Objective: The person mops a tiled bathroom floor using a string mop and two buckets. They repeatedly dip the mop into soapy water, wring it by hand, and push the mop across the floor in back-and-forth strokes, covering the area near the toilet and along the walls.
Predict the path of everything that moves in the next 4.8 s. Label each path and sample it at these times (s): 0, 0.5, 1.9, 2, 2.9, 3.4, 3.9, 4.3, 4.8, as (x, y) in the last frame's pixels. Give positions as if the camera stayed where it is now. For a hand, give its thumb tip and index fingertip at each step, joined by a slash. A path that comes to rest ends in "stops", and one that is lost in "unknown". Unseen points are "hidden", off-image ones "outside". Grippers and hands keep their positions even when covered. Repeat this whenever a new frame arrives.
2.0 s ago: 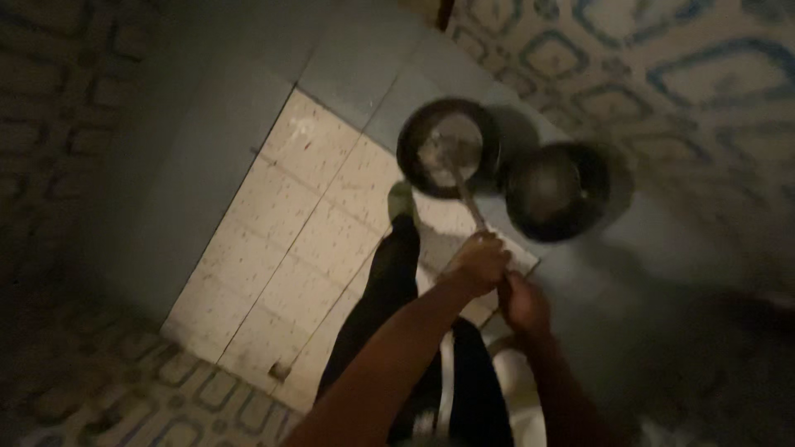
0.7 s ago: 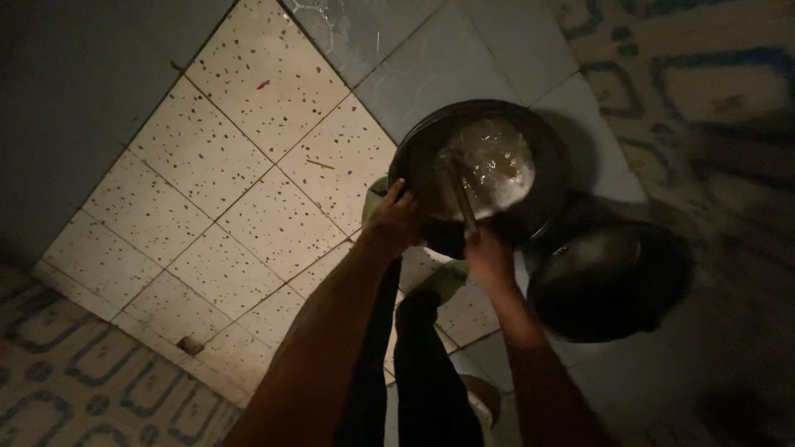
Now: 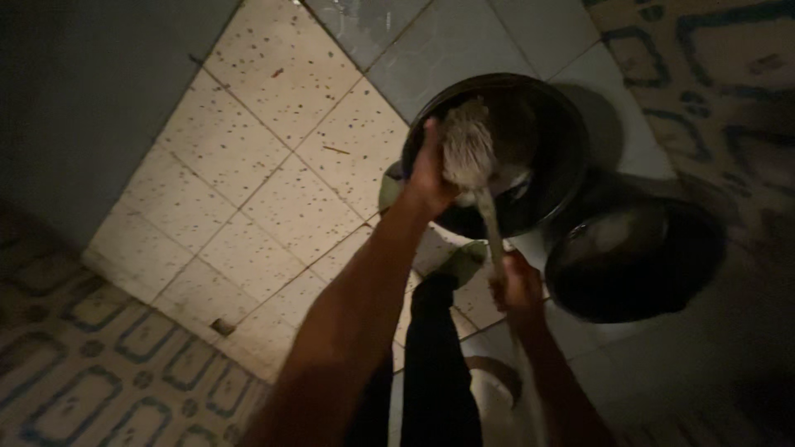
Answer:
string mop with long handle: (484, 205) (497, 218) (502, 199) (501, 193) (500, 242) (542, 240) (543, 251) (553, 267) (553, 282)
left hand: (436, 132)/(470, 148) (491, 150)/(507, 151) (515, 122)/(504, 138) (506, 121)/(496, 136) (466, 166)/(484, 169) (427, 156)/(480, 127) (530, 155)/(489, 152) (506, 150)/(505, 146) (513, 175)/(511, 164)
right hand: (510, 257)/(497, 273) (542, 204)/(500, 217) (482, 204)/(477, 197) (478, 198)/(475, 191) (479, 236)/(481, 239) (551, 254)/(505, 237) (534, 269)/(524, 253) (550, 273)/(534, 269) (544, 305)/(529, 288)

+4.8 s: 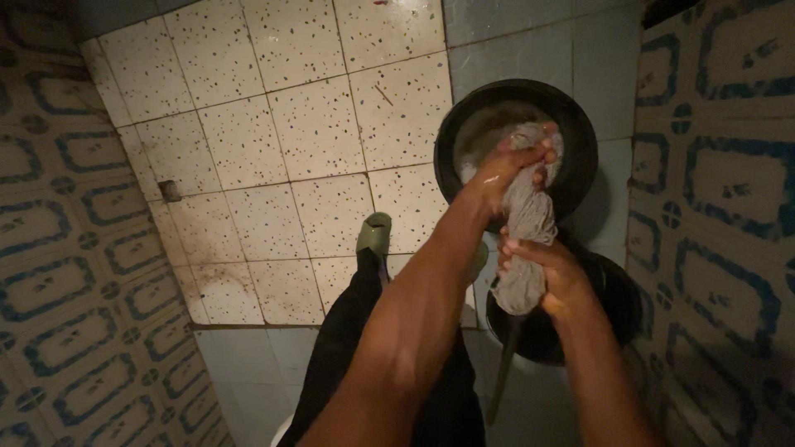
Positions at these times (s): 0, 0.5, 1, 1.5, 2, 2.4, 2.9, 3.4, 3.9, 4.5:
string mop with long handle: (525, 242) (503, 237) (501, 299) (509, 331) (561, 301) (408, 289) (311, 282) (390, 311) (396, 309) (382, 317)
black plastic bucket: (571, 308) (571, 308) (571, 308) (571, 308) (571, 308) (571, 308) (571, 308) (571, 308) (571, 309) (525, 302)
left hand: (543, 146)/(544, 142) (539, 138)/(530, 139) (578, 154)/(565, 153) (607, 163)/(586, 162) (472, 146)/(479, 138) (310, 237)/(318, 228) (313, 266)/(321, 272) (381, 272)/(381, 275) (398, 271)/(395, 274) (384, 277)/(381, 280)
right hand: (515, 244)/(506, 234) (499, 215)/(494, 213) (500, 213)/(493, 212) (514, 229)/(510, 229) (554, 327)/(564, 326) (408, 327)/(432, 334) (332, 309)/(333, 300) (483, 320)/(479, 319) (503, 319)/(505, 314) (442, 342)/(432, 342)

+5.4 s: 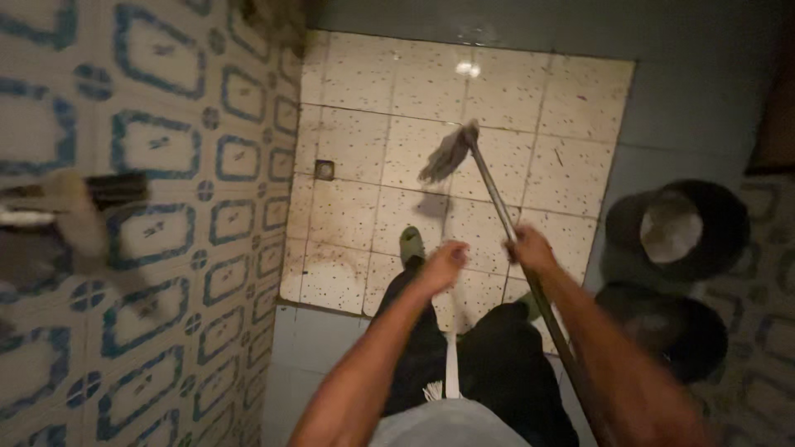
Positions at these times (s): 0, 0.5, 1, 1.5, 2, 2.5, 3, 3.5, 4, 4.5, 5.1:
string mop with long handle: (499, 211) (431, 149) (368, 129) (296, 80) (349, 117) (223, 66) (391, 102) (300, 111) (274, 99) (340, 152) (222, 102)
left hand: (470, 257)/(470, 246) (494, 226)/(503, 196) (392, 191)/(389, 200) (249, 97)/(255, 107) (347, 206)/(341, 199) (192, 96)/(205, 101) (396, 151)/(385, 153) (321, 174)/(316, 174) (231, 108)/(229, 115) (340, 216)/(331, 215) (171, 112)/(172, 126)
right hand: (506, 242)/(515, 237) (483, 194)/(474, 194) (529, 201)/(523, 203) (507, 213)/(504, 212) (436, 213)/(435, 211) (455, 232)/(455, 230) (487, 275)/(486, 273) (476, 243)/(475, 241) (477, 249)/(475, 246) (483, 265)/(482, 263) (460, 242)/(460, 241)

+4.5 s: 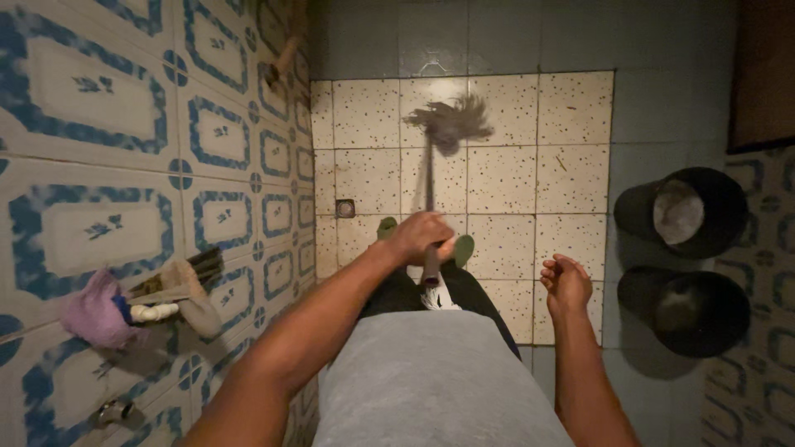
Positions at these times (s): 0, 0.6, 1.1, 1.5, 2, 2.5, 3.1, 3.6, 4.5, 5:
string mop with long handle: (430, 184) (291, 158) (437, 149) (386, 192) (333, 177) (371, 156) (475, 146) (328, 178) (475, 187) (350, 193)
left hand: (442, 243)/(432, 244) (243, 177)/(248, 190) (466, 195)/(455, 202) (421, 250)/(411, 246) (365, 222)/(359, 197) (339, 240)/(332, 222) (328, 243)/(326, 232) (334, 230)/(335, 214) (346, 231)/(347, 218) (340, 235)/(340, 223)
right hand: (559, 257)/(556, 256) (537, 241)/(534, 241) (555, 265)/(552, 262) (530, 246)/(528, 246) (342, 241)/(342, 229) (384, 252)/(387, 253) (587, 204)/(580, 215) (339, 268)/(349, 261) (611, 227)/(602, 225) (359, 285)/(367, 281)

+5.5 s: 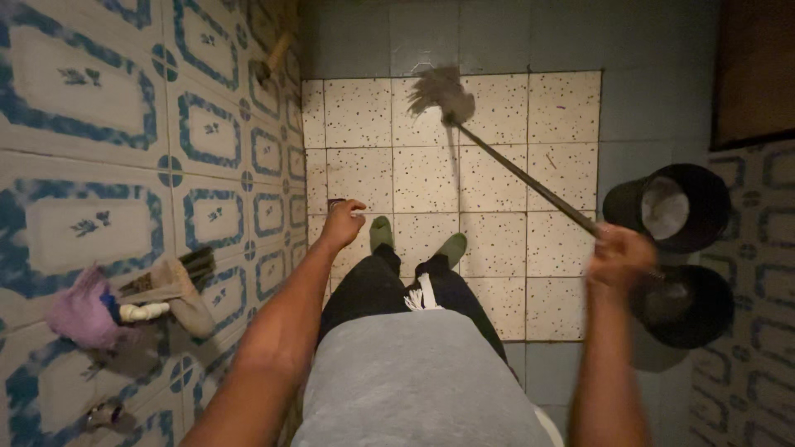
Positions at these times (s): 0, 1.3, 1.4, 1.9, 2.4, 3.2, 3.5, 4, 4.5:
string mop with long handle: (515, 171) (463, 148) (499, 150) (447, 163) (369, 179) (398, 153) (312, 143) (353, 150) (416, 166)
left hand: (362, 217)/(363, 207) (359, 222)/(358, 212) (362, 222)/(362, 212) (347, 233)/(346, 222) (363, 230)/(363, 214) (426, 209)/(415, 209) (324, 170)/(327, 181) (299, 176)/(307, 182) (430, 211)/(419, 218)
right hand: (609, 230)/(605, 242) (481, 216)/(482, 218) (555, 216)/(546, 221) (528, 195)/(528, 197) (377, 267)/(389, 263) (448, 237)/(449, 219) (458, 232)/(458, 226) (514, 255)/(515, 252) (510, 251)/(510, 248)

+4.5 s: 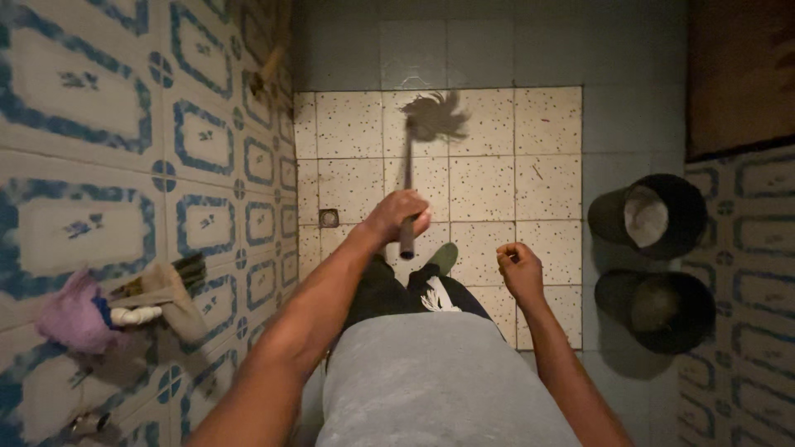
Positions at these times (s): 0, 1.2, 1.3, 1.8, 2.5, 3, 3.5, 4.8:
string mop with long handle: (409, 171) (407, 159) (424, 172) (335, 159) (332, 203) (447, 184) (318, 171) (295, 152)
left hand: (422, 215)/(412, 222) (388, 170)/(390, 184) (415, 205)/(411, 216) (354, 192)/(352, 207) (277, 222)/(281, 232) (464, 221)/(452, 225) (336, 211)/(337, 214) (291, 184)/(301, 202)
right hand: (500, 255)/(500, 253) (500, 268)/(499, 267) (497, 263)/(496, 261) (496, 249)/(497, 248) (507, 243)/(507, 243) (491, 243)/(494, 244) (482, 228)/(483, 230) (468, 213)/(473, 222)

